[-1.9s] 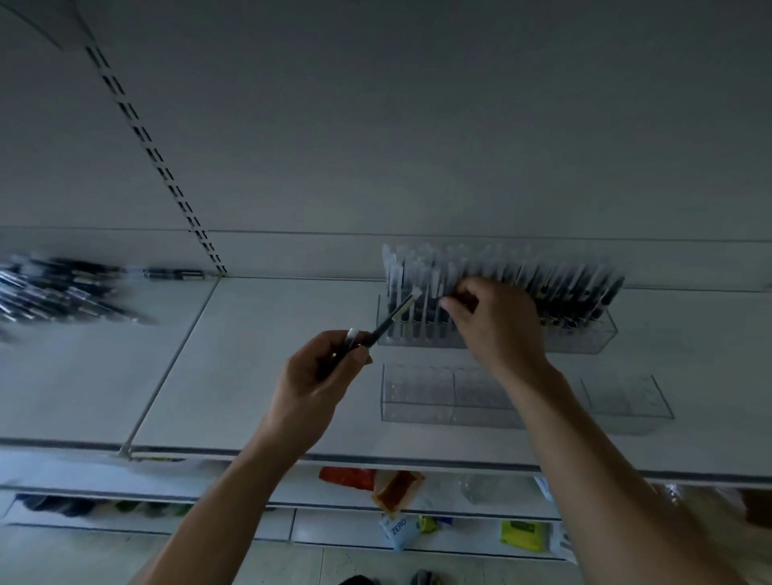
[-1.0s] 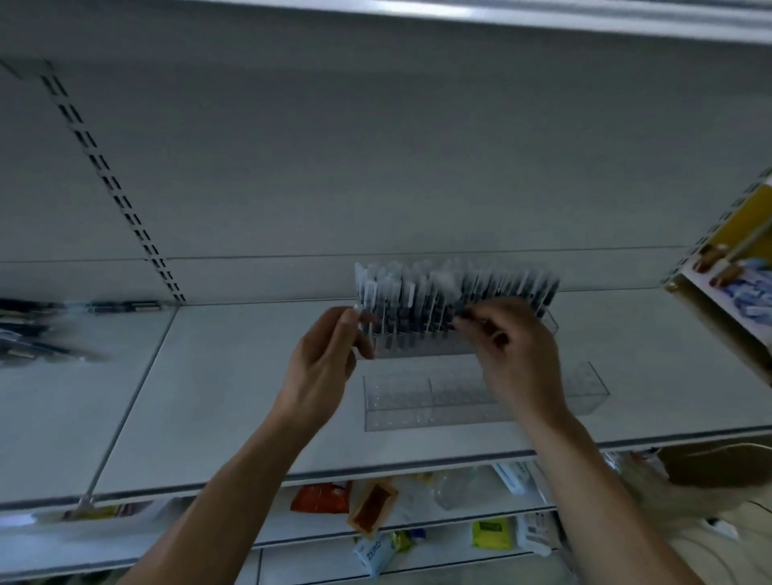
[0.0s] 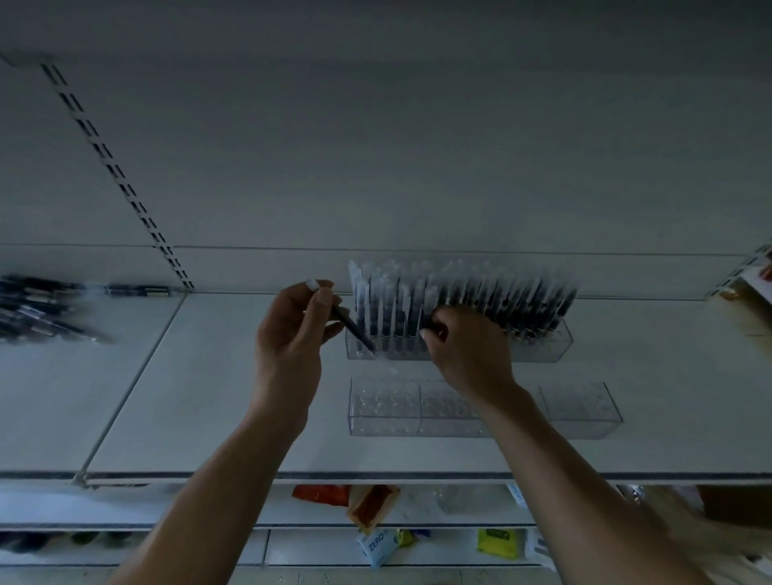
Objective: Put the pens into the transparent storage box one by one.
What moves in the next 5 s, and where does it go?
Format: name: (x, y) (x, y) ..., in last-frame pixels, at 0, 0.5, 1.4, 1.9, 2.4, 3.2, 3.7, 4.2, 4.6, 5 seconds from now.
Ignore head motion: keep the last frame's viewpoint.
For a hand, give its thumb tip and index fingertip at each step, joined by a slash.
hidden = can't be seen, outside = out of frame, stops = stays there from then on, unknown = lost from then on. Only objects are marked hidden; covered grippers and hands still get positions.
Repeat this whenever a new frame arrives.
black pen with clear cap: (352, 327) (412, 331) (453, 305) (446, 312) hidden hidden hidden hidden hidden hidden
black pen with clear cap: hidden hidden hidden hidden hidden hidden (50, 338) (83, 358) (154, 365) (321, 405)
black pen with clear cap: hidden hidden hidden hidden hidden hidden hidden (28, 340) (105, 317) (232, 380)
black pen with clear cap: hidden hidden hidden hidden hidden hidden hidden hidden (100, 315) (243, 348)
black pen with clear cap: hidden hidden hidden hidden hidden hidden hidden (70, 344) (100, 355) (100, 355)
left hand: (326, 296)/(335, 292) (366, 319)/(372, 318) (435, 385)/(417, 337) (432, 387)/(418, 346) (259, 459)/(258, 392) outside outside (22, 341)/(26, 337) (100, 320)/(122, 303) (256, 344)/(279, 334)
right hand: (422, 322)/(430, 329) (477, 327)/(455, 334) (448, 290)/(452, 284) (444, 301)/(451, 308) (329, 375)/(334, 360) (31, 356)/(58, 319) (67, 367)/(61, 362) (83, 376)/(100, 367) (142, 382)/(167, 363) (300, 434)/(306, 430)

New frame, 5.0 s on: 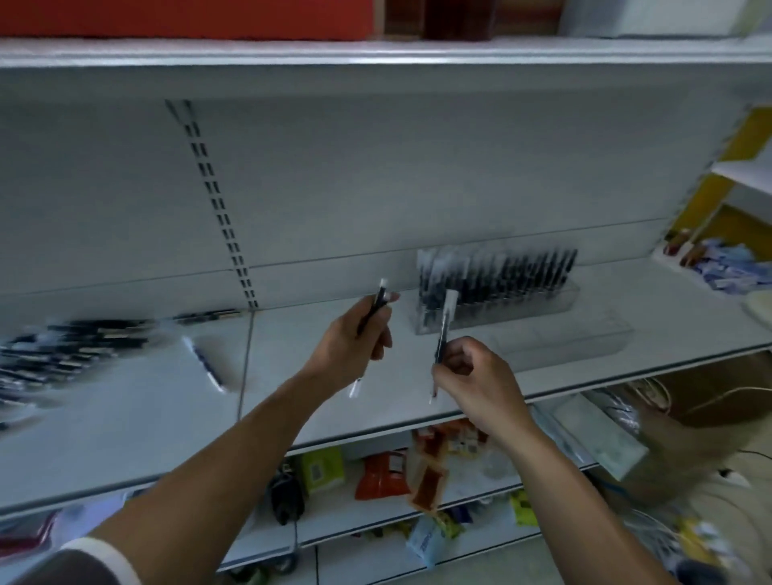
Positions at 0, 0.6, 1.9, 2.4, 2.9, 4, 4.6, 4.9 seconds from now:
black pen with clear cap: (443, 341) (552, 298) hidden hidden hidden hidden hidden hidden
black pen with clear cap: (367, 340) (460, 295) (524, 270) (560, 266) (508, 282) (512, 278) hidden hidden
black pen with clear cap: (372, 314) (449, 292) (510, 276) (473, 274) (499, 281) (509, 284) (516, 289) (564, 284)
left hand: (383, 307)/(397, 298) (457, 298)/(464, 308) (521, 286)/(524, 287) (488, 283)/(493, 286) (499, 288)/(506, 316) (506, 295)/(518, 308) (514, 304)/(518, 299) (549, 304)/(552, 298)
right hand: (432, 366)/(435, 363) (540, 300)/(538, 310) (553, 287)/(547, 265) (561, 273)/(561, 270) (505, 288)/(514, 294) (506, 282)/(517, 293) (545, 287)/(538, 293) (560, 284)/(555, 290)

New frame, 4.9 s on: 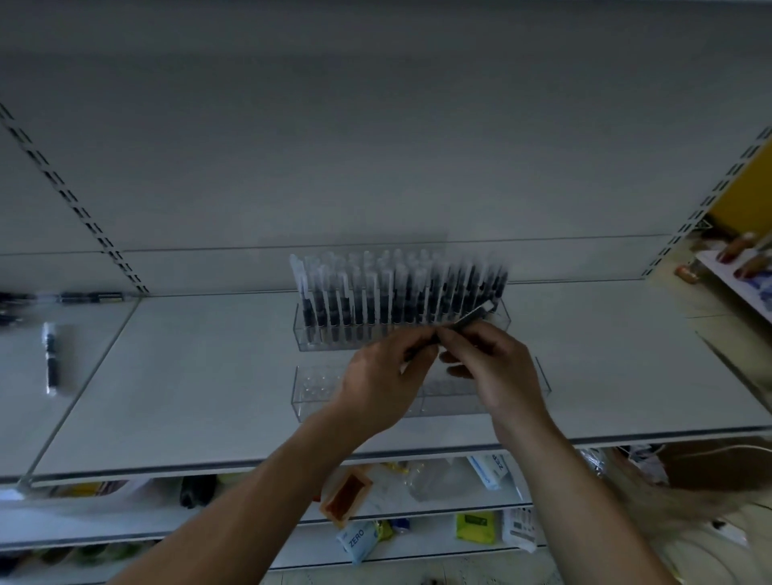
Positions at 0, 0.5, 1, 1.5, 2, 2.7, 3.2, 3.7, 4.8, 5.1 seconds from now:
black pen with clear cap: (456, 326) (464, 322) (449, 276) (421, 307) (426, 305) hidden hidden hidden hidden hidden
black pen with clear cap: (51, 358) (51, 358) (51, 358) (51, 358) (51, 358) (51, 358) (51, 358) (11, 368) (19, 356) (132, 374)
black pen with clear cap: hidden hidden hidden hidden hidden outside outside outside outside (5, 340)
left hand: (431, 349)/(441, 340) (409, 360)/(392, 317) (413, 367)/(391, 321) (410, 365)/(391, 327) (405, 364)/(391, 324) (89, 458)/(96, 408) outside outside outside (48, 347)/(63, 338)
right hand: (445, 327)/(440, 333) (479, 301)/(478, 284) (441, 290)/(446, 319) (416, 309)/(429, 319) (421, 326)/(429, 315) (168, 364)/(184, 336) outside/(28, 358) outside outside (82, 388)/(88, 378)

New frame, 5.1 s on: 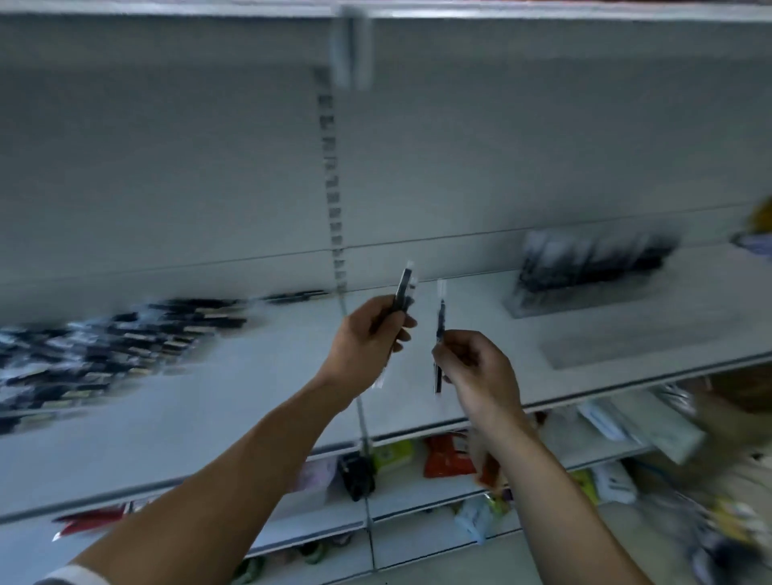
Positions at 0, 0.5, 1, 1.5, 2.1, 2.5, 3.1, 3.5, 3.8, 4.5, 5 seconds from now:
black pen with clear cap: (440, 337) (707, 361) (706, 281) (633, 241) (612, 267) hidden hidden hidden hidden hidden hidden
black pen with clear cap: (399, 304) (687, 311) (676, 255) (634, 254) (673, 236) (719, 246) (750, 230) (687, 241) (676, 245) hidden hidden
black pen with clear cap: (396, 328) (690, 328) (675, 269) (630, 268) (661, 250) (686, 229) (666, 256) (660, 256) (666, 255) (698, 252) (707, 238)
left hand: (395, 315)/(410, 305) (658, 323)/(668, 324) (645, 267)/(661, 271) (613, 267)/(623, 275) (652, 260)/(661, 255) (686, 232)/(682, 229) (657, 268)/(674, 251) (658, 267)/(661, 256) (665, 264)/(665, 253) (685, 255)/(689, 259) (675, 295)/(625, 274)
right hand: (435, 345)/(438, 336) (719, 371)/(726, 362) (709, 283)/(716, 282) (643, 241)/(646, 247) (629, 269)/(641, 279) (720, 278)/(697, 274) (735, 220)/(739, 223) (663, 236)/(666, 243) (652, 239)/(658, 246) (728, 255)/(720, 252) (701, 226)/(697, 229)

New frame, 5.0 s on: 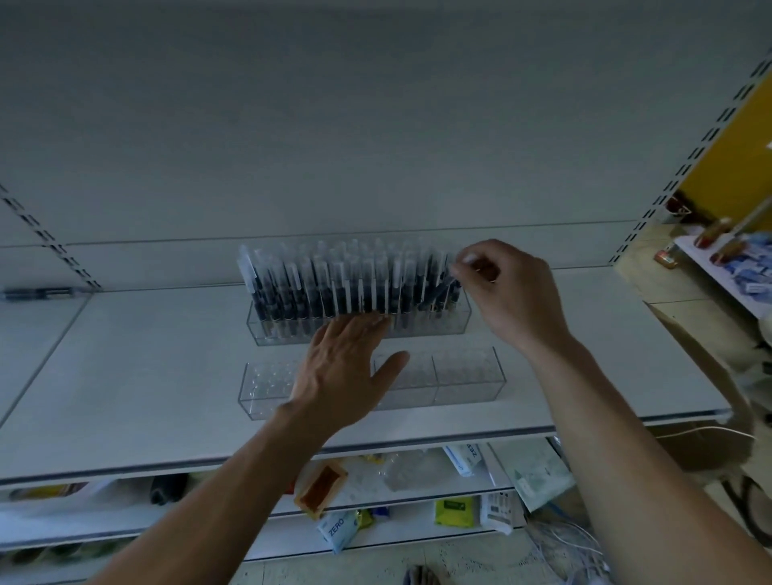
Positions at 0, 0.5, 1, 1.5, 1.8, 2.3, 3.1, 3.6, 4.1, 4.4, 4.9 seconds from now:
black pen with clear cap: (458, 277) (425, 289) (421, 292) hidden hidden hidden hidden hidden hidden hidden hidden
left hand: (405, 350)/(388, 309) (408, 351)/(389, 318) (385, 367)/(368, 328) outside outside outside outside outside outside outside outside
right hand: (456, 260)/(459, 263) (417, 275)/(429, 279) (422, 296)/(431, 293) (12, 414)/(56, 374) outside outside outside outside outside outside outside

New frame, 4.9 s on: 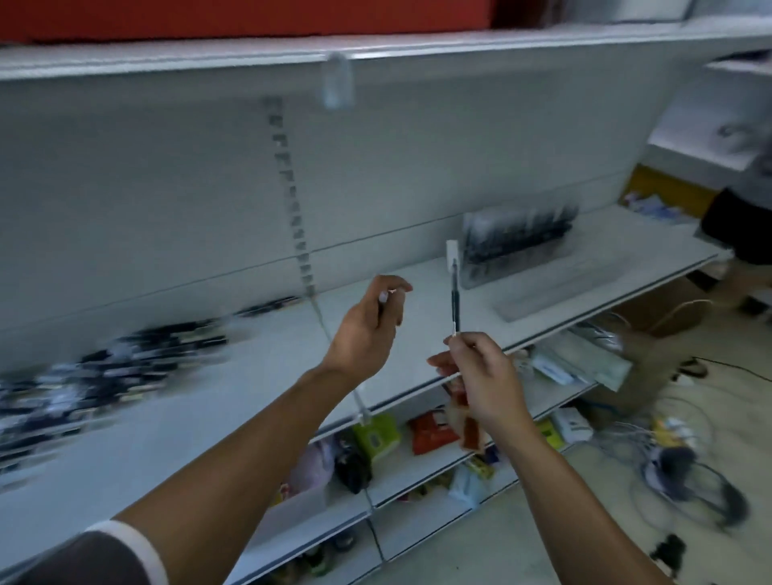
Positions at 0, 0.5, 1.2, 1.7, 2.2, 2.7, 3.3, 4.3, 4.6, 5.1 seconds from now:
black pen with clear cap: (455, 296) (631, 275) (629, 193) (587, 199) (567, 217) hidden hidden hidden hidden hidden
black pen with clear cap: (382, 303) (589, 293) (570, 215) (581, 210) (588, 218) (593, 215) (632, 187) (581, 209) hidden hidden
black pen with clear cap: (380, 309) (582, 295) (566, 217) (581, 213) (588, 222) (592, 225) (589, 217) (581, 216) (590, 212) (620, 191)
left hand: (397, 291)/(409, 293) (621, 291)/(618, 301) (590, 208)/(583, 224) (564, 180)/(586, 195) (567, 187)/(590, 196) (578, 186)/(585, 186) (567, 184)/(581, 185) (557, 207)/(569, 209) (565, 206)/(578, 207) (606, 212)/(577, 225)
right hand: (452, 339)/(442, 346) (613, 317)/(606, 313) (623, 193)/(621, 191) (582, 191)/(583, 198) (564, 218)/(571, 225) (604, 213)/(596, 218) (645, 173)/(643, 177) (573, 209)/(593, 215) (613, 202)/(603, 202) (633, 178)/(637, 177)

